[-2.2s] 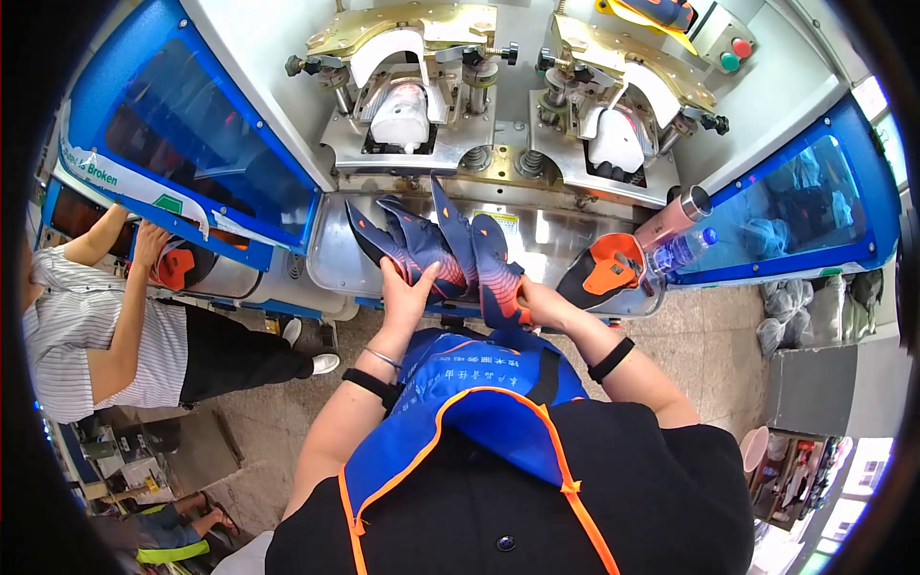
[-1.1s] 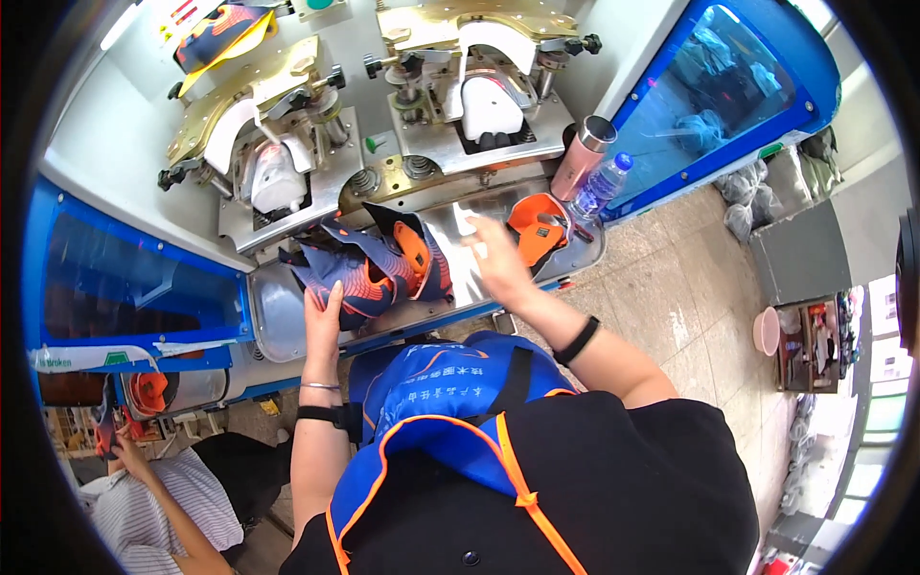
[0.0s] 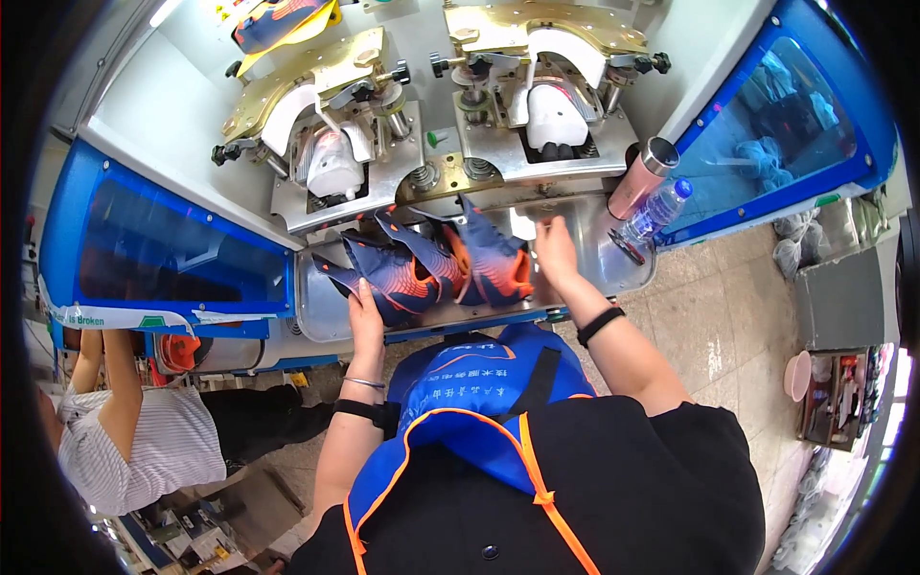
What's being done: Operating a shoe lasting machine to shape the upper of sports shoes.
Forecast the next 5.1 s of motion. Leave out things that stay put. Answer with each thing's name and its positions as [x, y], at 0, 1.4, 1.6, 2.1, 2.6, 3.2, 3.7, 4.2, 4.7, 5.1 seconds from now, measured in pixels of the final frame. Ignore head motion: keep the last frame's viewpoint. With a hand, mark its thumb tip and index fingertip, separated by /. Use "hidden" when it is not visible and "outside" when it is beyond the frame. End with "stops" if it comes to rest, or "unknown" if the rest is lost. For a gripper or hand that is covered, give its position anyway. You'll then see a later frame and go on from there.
navy and orange shoe upper: [279, 20] [279, 20] [279, 20] [279, 20] [279, 20] [277, 109] [298, 190] stops
left hand: [359, 281]/[367, 280] [389, 378]/[370, 351] [384, 370]/[364, 342] [374, 366]/[358, 338] [343, 381]/[333, 362] [277, 322]/[293, 304] [264, 235]/[293, 225] [264, 229]/[295, 219] [268, 227]/[299, 218] [275, 230]/[306, 221]
right hand: [532, 232]/[543, 233] [555, 293]/[560, 299] [550, 268]/[555, 282] outside [252, 16]/outside [240, 196]/[234, 185] [262, 251]/[259, 200] [257, 241]/[272, 202] [262, 239]/[274, 202] [270, 242]/[283, 205]

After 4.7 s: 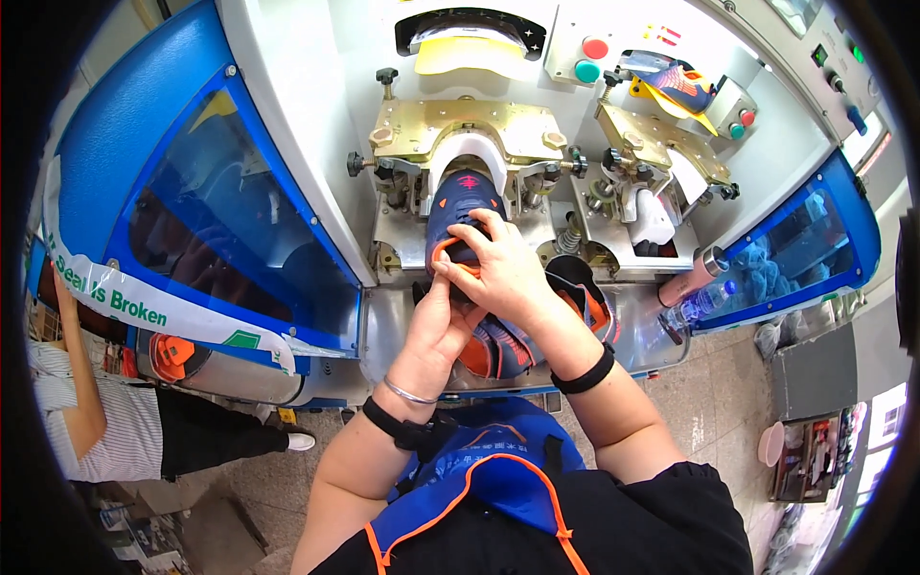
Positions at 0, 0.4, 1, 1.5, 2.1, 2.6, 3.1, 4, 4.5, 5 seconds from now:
navy and orange shoe upper: [594, 305] [594, 305] [594, 305] [615, 308] [523, 69] [462, 34] stops
navy and orange shoe upper: [463, 223] [463, 226] [466, 242] [476, 232] [473, 249] [461, 244] [461, 227] [472, 237] stops
navy and orange shoe upper: [677, 83] [677, 83] [677, 83] [677, 83] [677, 83] [677, 83] [644, 67] [675, 84] [686, 232] [678, 221]
left hand: [436, 254]/[464, 253] [440, 258]/[466, 259] [442, 276]/[467, 278] [457, 266]/[480, 266] [452, 294]/[481, 289] [442, 288]/[465, 284] [439, 267]/[468, 268] [658, 299]/[671, 310] [701, 263]/[702, 258] [691, 248]/[690, 249]
right hand: [443, 266]/[459, 228] [447, 272]/[462, 234] [524, 282]/[535, 244] [631, 334]/[630, 332] [603, 136]/[621, 116] [515, 41]/[564, 18] [681, 58]/[701, 57] [724, 129]/[731, 122] [730, 285]/[739, 259] [701, 252]/[700, 229]

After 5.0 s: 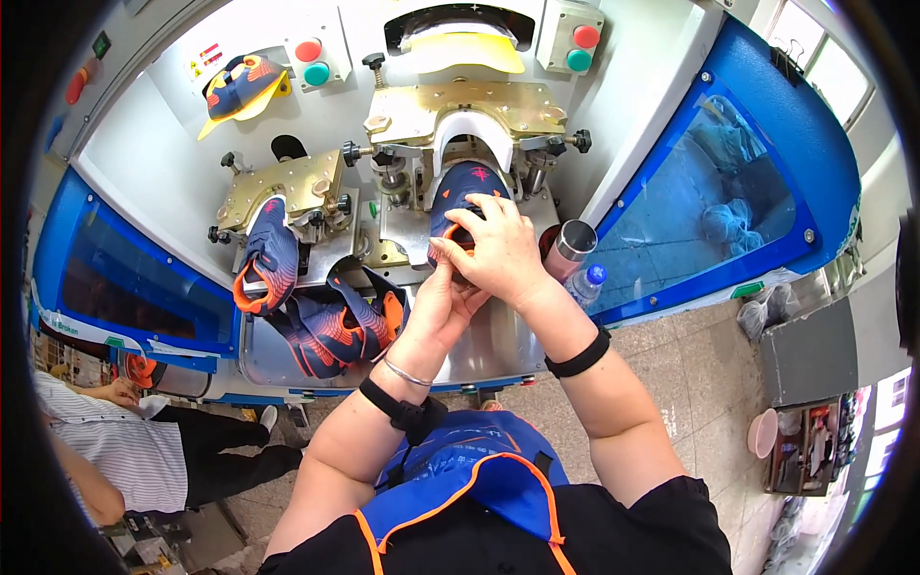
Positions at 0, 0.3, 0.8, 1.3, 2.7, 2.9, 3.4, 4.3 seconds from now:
navy and orange shoe upper: [466, 208] [465, 207] [466, 203] [472, 210] [466, 240] stops
navy and orange shoe upper: hidden hidden hidden hidden [403, 344] [390, 331] [452, 65] [438, 47]
left hand: [439, 245]/[467, 243] [436, 243]/[464, 240] [438, 244]/[465, 243] [442, 255]/[471, 257] [350, 342]/[372, 338] [345, 323]/[349, 291] [324, 250]/[354, 232] [285, 367]/[306, 363]
right hand: [439, 249]/[456, 217] [437, 245]/[454, 218] [437, 245]/[454, 221] [446, 253]/[462, 227] [418, 401]/[421, 389] [437, 414]/[432, 404] [458, 89]/[462, 78] [482, 63]/[520, 33]

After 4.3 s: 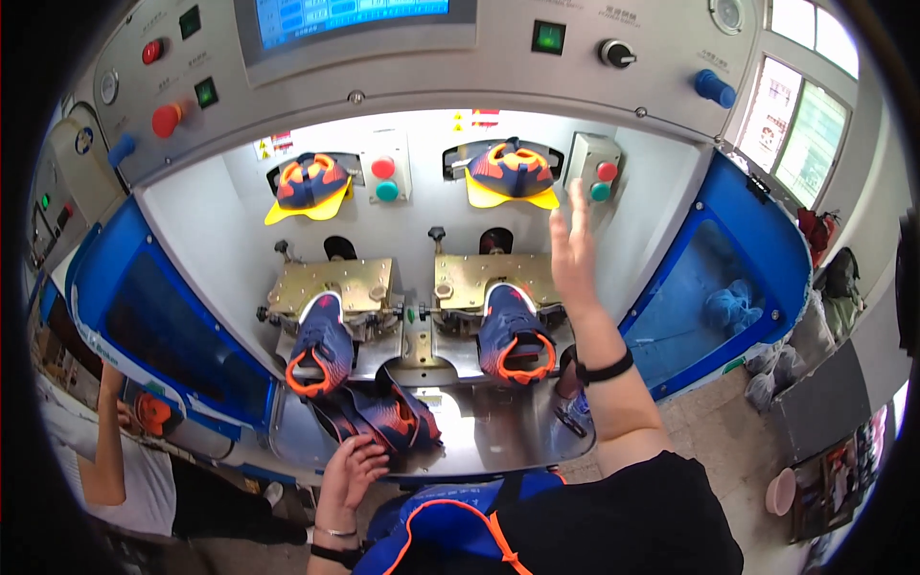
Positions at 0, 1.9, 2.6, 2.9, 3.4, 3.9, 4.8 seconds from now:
stack of navy and orange shoe uppers: [377, 417] [371, 417] [409, 432] stops
left hand: [349, 441]/[368, 439] [337, 434]/[342, 428] [374, 454]/[358, 421] [354, 500]/[347, 463] [346, 490]/[348, 469] [342, 491]/[349, 474] [349, 505]/[347, 476]
right hand: [557, 213]/[579, 185] [418, 416]/[432, 410] [477, 451]/[491, 437] [482, 472]/[502, 454] [498, 460]/[509, 444] [500, 466]/[511, 448] [489, 481]/[504, 453]

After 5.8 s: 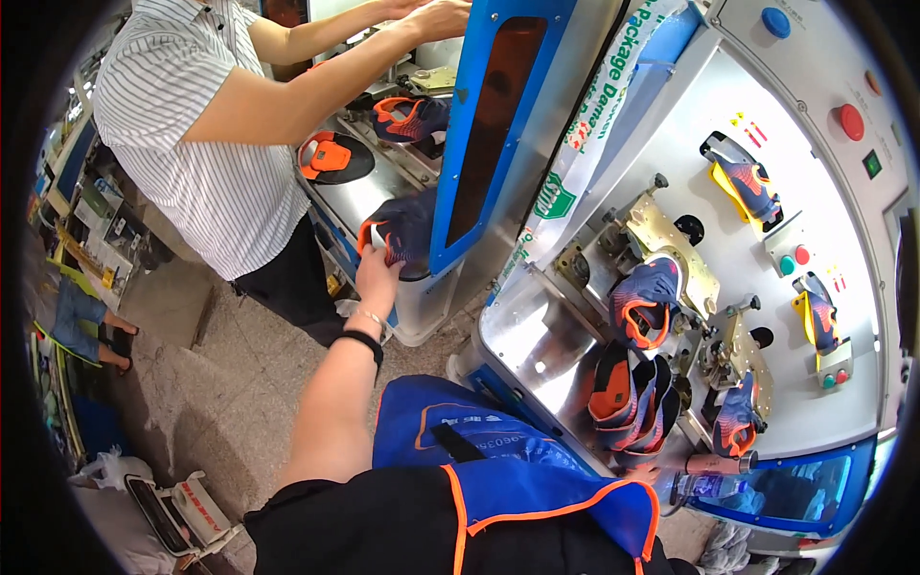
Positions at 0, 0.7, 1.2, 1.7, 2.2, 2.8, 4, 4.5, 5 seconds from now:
navy and orange shoe upper: [398, 233] [422, 322] [392, 306] [336, 298] [420, 362] [340, 484] [379, 438] [390, 447] [398, 443]
left hand: [401, 264]/[388, 257] [423, 366]/[416, 352] [384, 336]/[377, 326] [351, 341]/[341, 327] [397, 403]/[395, 394] [312, 477]/[312, 465] [358, 459]/[362, 443] [370, 479]/[369, 469] [401, 486]/[378, 464]
right hand: [628, 470]/[659, 458] [627, 469]/[660, 457] [625, 465]/[659, 449] [630, 472]/[663, 459] [609, 439]/[608, 409] [385, 570]/[367, 558] [409, 457]/[412, 465] [419, 445]/[425, 456] [414, 408]/[402, 417]

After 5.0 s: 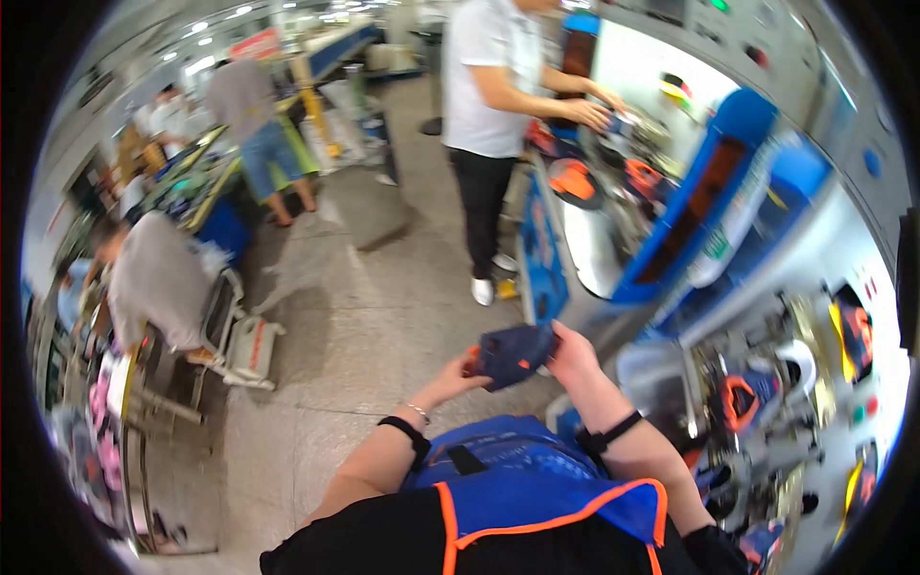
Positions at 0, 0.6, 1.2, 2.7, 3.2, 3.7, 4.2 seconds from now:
navy and orange shoe upper: [747, 397] [747, 397] [747, 397] [747, 397] [740, 341] [735, 377] [747, 376]
navy and orange shoe upper: [762, 540] [762, 540] [762, 540] [762, 540] [778, 497] [758, 531] [785, 563]
navy and orange shoe upper: [512, 355] [528, 306] [526, 299] [596, 219] stops
left hand: [489, 382]/[484, 359] [513, 337]/[498, 318] [516, 327]/[500, 311] [699, 369]/[704, 364] [748, 392]/[756, 374] [738, 414]/[737, 395] [768, 412]/[761, 394]
right hand: [555, 323]/[542, 325] [592, 288]/[576, 296] [587, 279]/[578, 282] [770, 512]/[769, 517] [784, 506]/[779, 519] [751, 538]/[751, 552] unknown

